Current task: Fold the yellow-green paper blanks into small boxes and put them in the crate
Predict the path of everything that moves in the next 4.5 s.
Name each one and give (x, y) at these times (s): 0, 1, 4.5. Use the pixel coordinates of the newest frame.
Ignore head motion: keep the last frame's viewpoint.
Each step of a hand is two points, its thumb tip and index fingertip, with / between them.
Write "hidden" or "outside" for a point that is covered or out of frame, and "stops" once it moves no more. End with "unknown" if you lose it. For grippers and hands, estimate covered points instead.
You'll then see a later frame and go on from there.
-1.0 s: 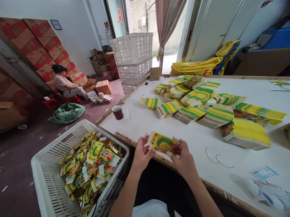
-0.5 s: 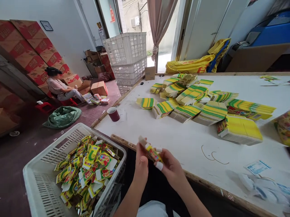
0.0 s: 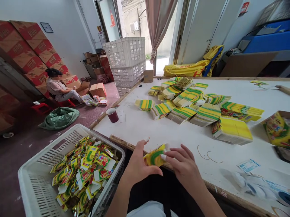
stack of yellow-green paper blanks: (232, 130) (232, 130) (207, 120)
left hand: (162, 169)/(150, 143) (164, 168)/(153, 147) (141, 122)/(139, 120)
right hand: (171, 159)/(160, 158) (164, 163)/(157, 150) (214, 129)/(218, 118)

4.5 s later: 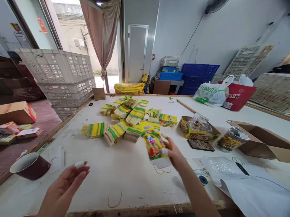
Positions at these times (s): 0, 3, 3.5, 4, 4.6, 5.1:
stack of yellow-green paper blanks: (154, 143) outside outside outside (110, 207) (103, 190)
left hand: (85, 172)/(85, 165) (118, 216)/(128, 203) unknown
right hand: (161, 150)/(160, 136) (151, 168)/(158, 180) (151, 185)/(153, 190) (155, 184)/(157, 193) (144, 179)/(141, 176) (129, 196)/(127, 177)

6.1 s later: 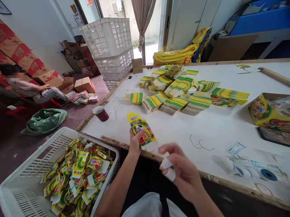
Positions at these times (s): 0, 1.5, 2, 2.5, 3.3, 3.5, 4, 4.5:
stack of yellow-green paper blanks: (142, 130) (158, 126) (160, 135) (146, 128) (141, 130) stops
yellow-green paper box: hidden hidden hidden hidden (139, 127) (139, 126) (132, 148) (137, 152)
left hand: (145, 130)/(139, 125) (153, 139)/(154, 118) (151, 137)/(163, 136) (150, 149)/(151, 134) (147, 140)/(145, 134) (145, 139)/(143, 137) (120, 145)/(134, 139) (126, 146)/(130, 142)
right hand: (165, 167)/(165, 171) (217, 144)/(224, 150) (168, 121)/(156, 130) (147, 126)/(143, 126) (152, 129)/(146, 128) (151, 128)/(147, 125) (141, 160)/(141, 148) (145, 150)/(144, 149)

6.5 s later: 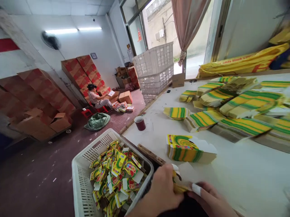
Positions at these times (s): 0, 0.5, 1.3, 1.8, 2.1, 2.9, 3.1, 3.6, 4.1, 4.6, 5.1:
yellow-green paper box: (182, 180) (181, 173) (185, 177) (187, 177) (179, 167) (184, 178) (182, 179) (181, 175) (180, 173) (177, 173) (175, 172)
left hand: (179, 193)/(176, 173) (177, 182)/(172, 163) (173, 176)/(181, 171) (180, 178)/(181, 168) (182, 178)/(171, 159) (185, 192)/(184, 172) (184, 191)/(184, 169) (182, 189)/(176, 168) (179, 186)/(174, 164) (171, 168)/(163, 156) (166, 166)/(159, 156)
right hand: (192, 184)/(187, 183) (196, 185)/(193, 180) (189, 179)/(190, 183) (193, 180)/(195, 190) (193, 184)/(188, 182) (181, 185)/(176, 166) (184, 185)/(178, 165) (194, 182)/(186, 168) (190, 186)/(184, 175) (198, 188)/(182, 178) (185, 181)/(185, 158)

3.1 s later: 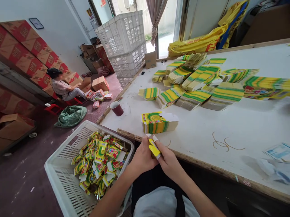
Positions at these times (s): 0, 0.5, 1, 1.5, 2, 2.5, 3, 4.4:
yellow-green paper box: (154, 148) (153, 145) (152, 144) (150, 145) (148, 144) hidden hidden hidden
yellow-green paper box: hidden hidden hidden hidden hidden (154, 117) (136, 133) (147, 144)
left hand: (156, 156)/(155, 140) (154, 155)/(149, 141) (151, 153)/(147, 138) (145, 142)/(138, 134) (140, 142)/(135, 135) (114, 145)/(110, 142) unknown
right hand: (155, 152)/(150, 138) (162, 147)/(156, 139) (159, 151)/(155, 144) (165, 151)/(153, 147) (155, 148)/(156, 131) (165, 121)/(160, 116) (146, 142)/(148, 133) (154, 141)/(151, 142)

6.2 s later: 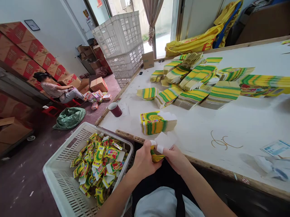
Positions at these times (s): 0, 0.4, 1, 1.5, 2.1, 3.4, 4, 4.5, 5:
yellow-green paper box: (159, 149) (155, 148) (152, 146) (150, 148) (149, 142) hidden hidden hidden hidden
yellow-green paper box: hidden hidden hidden hidden hidden (151, 117) (130, 142) (148, 140) (146, 143)
left hand: (160, 158)/(154, 144) (157, 159)/(156, 143) (154, 155)/(150, 136) (154, 156)/(149, 138) (147, 142)/(141, 135) (127, 144)/(125, 138) (118, 134)/(133, 134) (133, 143)/(135, 131) (155, 151)/(146, 137)
right hand: (157, 144)/(150, 139) (155, 154)/(151, 137) (157, 150)/(152, 148) (157, 151)/(151, 151) (157, 147)/(154, 144) (164, 122)/(158, 115) (137, 158)/(138, 143) (159, 140)/(153, 142) (160, 146)/(153, 143)

